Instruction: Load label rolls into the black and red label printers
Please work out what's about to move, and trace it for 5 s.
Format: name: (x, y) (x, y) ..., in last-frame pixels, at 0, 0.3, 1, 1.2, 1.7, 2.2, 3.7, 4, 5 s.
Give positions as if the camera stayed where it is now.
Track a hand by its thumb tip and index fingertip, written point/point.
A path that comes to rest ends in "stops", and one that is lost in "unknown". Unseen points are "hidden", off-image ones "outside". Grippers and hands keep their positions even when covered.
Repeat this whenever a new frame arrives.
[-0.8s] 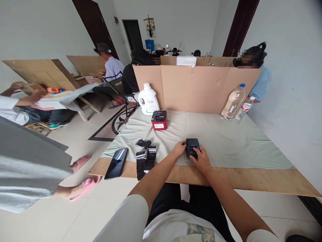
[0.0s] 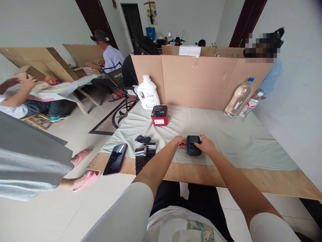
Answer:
black patterned label roll: (151, 151) (151, 151) (151, 151) (151, 151) (151, 151) (151, 151) (197, 149) (198, 145) (196, 149)
black and white label roll: hidden hidden hidden hidden hidden (181, 149) hidden hidden (165, 152)
left hand: (187, 144)/(186, 142) (188, 144)/(186, 142) (195, 140)/(196, 140) (196, 143)/(196, 141) (196, 142)/(195, 138) (180, 147)/(180, 143) (193, 142)/(195, 137) (192, 142)/(193, 138) (190, 133)/(193, 130)
right hand: (196, 144)/(200, 136) (196, 139)/(198, 137) (199, 148)/(201, 142) (193, 153)/(200, 141) (191, 155)/(200, 141) (191, 155)/(200, 141) (197, 153)/(200, 143) (194, 152)/(199, 143) (194, 155)/(196, 146)

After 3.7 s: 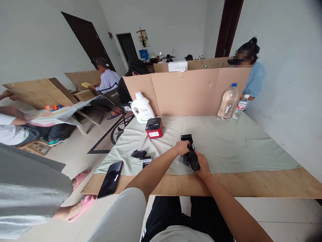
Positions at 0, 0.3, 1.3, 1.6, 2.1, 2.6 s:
left hand: (188, 151)/(190, 146) (187, 151)/(188, 147) (184, 142)/(187, 139) (186, 150)/(190, 148) (187, 152)/(190, 149) (189, 157)/(189, 149)
right hand: (194, 162)/(195, 151) (190, 161)/(194, 151) (191, 164)/(192, 154) (193, 163)/(192, 157) (199, 161)/(194, 149) (200, 157)/(194, 149)

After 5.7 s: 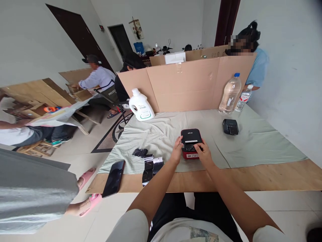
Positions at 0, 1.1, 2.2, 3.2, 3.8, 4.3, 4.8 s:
black patterned label roll: (148, 169) (148, 169) hidden (165, 155) (192, 144) (192, 144) (192, 146)
black marbled label roll: hidden (189, 140) (145, 166) (134, 172) stops
right hand: (196, 144)/(193, 146) (197, 150)/(199, 142) (199, 151)/(201, 142) (197, 152)/(200, 142) (190, 154)/(190, 149) (193, 153)/(192, 146) (197, 153)/(193, 149)

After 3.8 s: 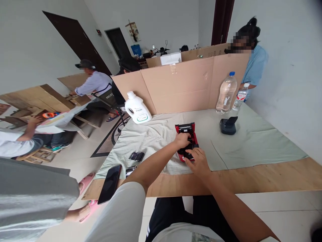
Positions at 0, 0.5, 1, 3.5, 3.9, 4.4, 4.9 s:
red and black label printer: (187, 143) (187, 142) (188, 143) (151, 128) stops
small black label printer: (228, 126) (228, 126) (228, 126) (228, 126) (225, 125) (227, 125) (193, 148)
left hand: (189, 142)/(191, 138) (189, 143)/(190, 140) (181, 129)/(182, 123) (149, 136)/(144, 127) (186, 156)/(187, 147) unknown
right hand: (186, 157)/(186, 152) (189, 156)/(188, 148) (194, 156)/(189, 151) unknown

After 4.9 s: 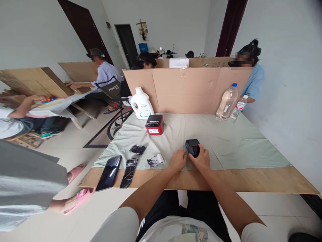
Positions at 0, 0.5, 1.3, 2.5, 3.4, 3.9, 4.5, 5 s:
left hand: (185, 156)/(187, 151) (183, 150)/(184, 150) (185, 148)/(185, 147) (187, 149)/(193, 144) unknown
right hand: (191, 153)/(200, 144) (193, 152)/(193, 149) (192, 152)/(196, 144) (192, 152)/(194, 144) (195, 150)/(190, 144) (194, 151)/(189, 146) (196, 134)/(195, 132) (200, 150)/(199, 148)

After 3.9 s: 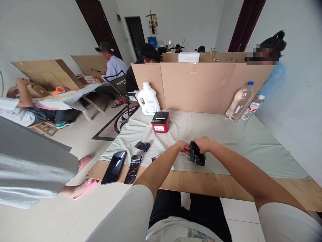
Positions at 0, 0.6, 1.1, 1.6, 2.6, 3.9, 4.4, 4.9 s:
black patterned label roll: hidden (198, 154) (199, 151) (198, 147) (137, 166) (147, 159) stops
small black label roll: (142, 146) (142, 146) (142, 146) (142, 146) hidden (200, 146) (199, 146) (200, 149)
left hand: (190, 149)/(191, 149) (190, 148)/(190, 148) (198, 146)/(198, 145) (198, 149)/(197, 144) (150, 153)/(150, 149) (199, 149)/(200, 144) (198, 148)/(197, 143) (196, 139)/(196, 138)
right hand: (200, 152)/(196, 146) (203, 135)/(202, 132) (207, 152)/(205, 149) (205, 152)/(204, 151) (203, 152)/(204, 151) (200, 155)/(201, 151) (203, 151)/(201, 151) (199, 154)/(199, 153)

